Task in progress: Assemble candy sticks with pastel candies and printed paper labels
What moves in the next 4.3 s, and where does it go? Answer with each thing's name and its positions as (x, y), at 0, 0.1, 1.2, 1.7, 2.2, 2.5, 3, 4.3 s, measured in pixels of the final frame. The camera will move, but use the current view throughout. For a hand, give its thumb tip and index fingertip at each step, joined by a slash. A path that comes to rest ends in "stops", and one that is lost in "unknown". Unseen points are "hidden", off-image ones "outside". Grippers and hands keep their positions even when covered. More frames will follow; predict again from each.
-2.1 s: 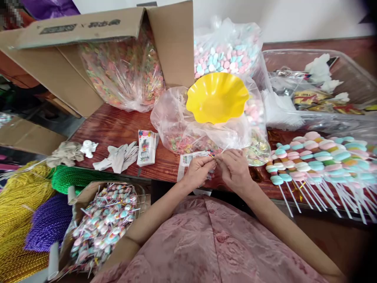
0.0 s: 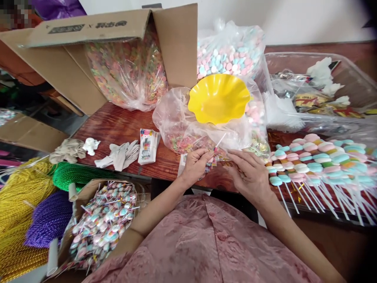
wrapped pastel candy skewer: (210, 160) (212, 162) (209, 206) (208, 178) (207, 157) (194, 177) hidden hidden
printed clear candy wrapper: (185, 161) (185, 161) (185, 161) (185, 161) (185, 161) (185, 161) (185, 161) (216, 146)
left hand: (214, 151)/(210, 161) (217, 154)/(213, 164) (217, 208)/(216, 211) (212, 185)/(208, 182) (214, 160)/(215, 143) (190, 182)/(197, 179) (188, 179)/(190, 175) (198, 159)/(197, 163)
right hand: (227, 165)/(222, 157) (223, 162)/(217, 158) (225, 205)/(215, 204) (220, 187)/(219, 192) (214, 163)/(217, 170) (192, 178)/(195, 186) (201, 181)/(201, 187) (348, 115)/(349, 117)

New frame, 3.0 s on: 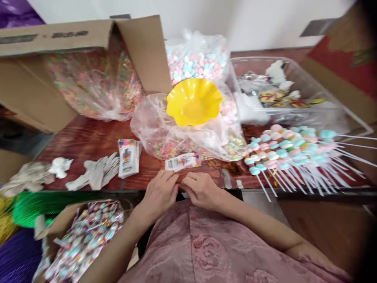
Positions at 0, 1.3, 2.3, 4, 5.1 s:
pastel candy skewer with white and pink marshmallows: hidden hidden hidden (197, 165) (186, 172)
printed clear candy wrapper: (183, 162) (194, 148) (179, 155) (178, 156) (168, 180)
left hand: (174, 184)/(177, 179) (183, 161)/(182, 166) (180, 161)/(181, 163) (180, 167)/(183, 166) (189, 184)/(183, 178)
right hand: (187, 184)/(187, 189) (301, 106)/(302, 107) unknown

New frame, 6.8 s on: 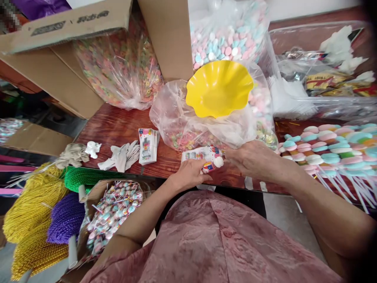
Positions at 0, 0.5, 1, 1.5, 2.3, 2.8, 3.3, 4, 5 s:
pastel candy skewer with white and pink marshmallows: (212, 164) (211, 171) (213, 173) (213, 167) (210, 180) (203, 174) (207, 163) (215, 167) (205, 161)
printed clear candy wrapper: (207, 167) (209, 171) (210, 173) (213, 166) (209, 181) (203, 175) (207, 163) (215, 167) (205, 161)
left hand: (212, 179)/(209, 170) (223, 189)/(221, 176) (222, 182)/(212, 177) (224, 174)/(219, 174) (218, 167)/(212, 171) (208, 155)/(206, 158) (213, 155)/(212, 161) (220, 158)/(219, 168) (213, 186)/(216, 186)
right hand: (230, 158)/(227, 158) (227, 167)/(228, 170) (232, 174)/(232, 177) (230, 157)/(229, 163) (223, 155)/(219, 157) (214, 163)/(208, 164) (222, 152)/(222, 145) (220, 160)/(220, 161) (217, 182)/(221, 194)

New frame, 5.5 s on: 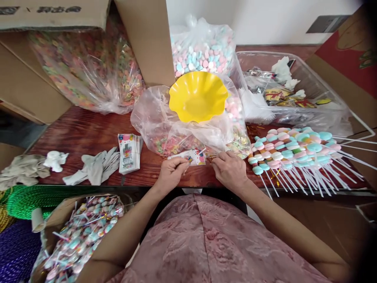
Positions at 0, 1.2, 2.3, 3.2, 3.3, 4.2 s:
pastel candy skewer with white and pink marshmallows: (187, 162) (199, 163) (213, 161) (192, 195) (192, 195) (167, 181)
printed clear candy wrapper: (187, 162) (199, 163) (213, 161) (188, 193) (187, 193) hidden
left hand: (190, 163)/(189, 168) (205, 166)/(200, 174) (220, 163)/(212, 172) (205, 210)/(205, 201) (198, 206)/(202, 197) (180, 185)/(182, 175)
right hand: (214, 162)/(214, 165) (210, 167)/(199, 161) (215, 167)/(216, 170) (208, 192)/(206, 196) (207, 193)/(206, 198) (173, 177)/(173, 183)

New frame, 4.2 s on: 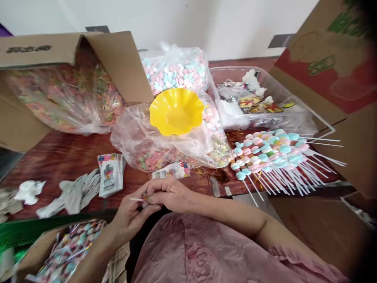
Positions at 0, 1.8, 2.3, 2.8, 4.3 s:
pastel candy skewer with yellow jellies: hidden (209, 161) (204, 166) (199, 170) (193, 172)
left hand: (159, 204)/(163, 192) (167, 171)/(168, 176) (172, 174)/(174, 176) (168, 175)/(170, 178) (172, 176)/(171, 178)
right hand: (152, 196)/(152, 202) (239, 168)/(238, 164) unknown

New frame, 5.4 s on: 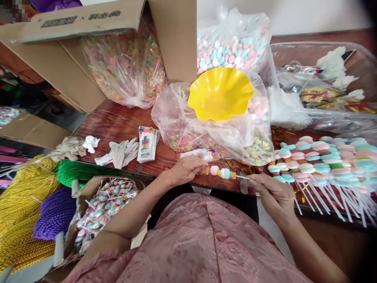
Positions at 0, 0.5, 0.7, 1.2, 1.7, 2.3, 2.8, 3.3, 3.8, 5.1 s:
pastel candy skewer with yellow jellies: (218, 171) (205, 167) (201, 167) (200, 161) (200, 163) (195, 166) (193, 163) (200, 157) (201, 168) (201, 169)
printed clear candy wrapper: (201, 168) (193, 165) (190, 165) (195, 159) (197, 163) (196, 166) (193, 163) (202, 159) (201, 168) (201, 169)
left hand: (202, 168)/(209, 169) (191, 169)/(197, 159) (187, 167)/(188, 169) (192, 157)/(190, 157) (197, 161)/(194, 160) (193, 165)/(192, 163) (202, 162)/(202, 154) (199, 148)/(202, 155) (206, 161)/(210, 161) (203, 168)/(204, 172)
right hand: (251, 183)/(246, 182) (237, 177)/(233, 178) (234, 177)/(229, 176) (229, 168)/(229, 176) (221, 167)/(229, 179) (213, 168)/(220, 177) (208, 159)/(214, 168) (209, 154)/(211, 139) (210, 158)/(211, 157) (215, 161)/(210, 163)

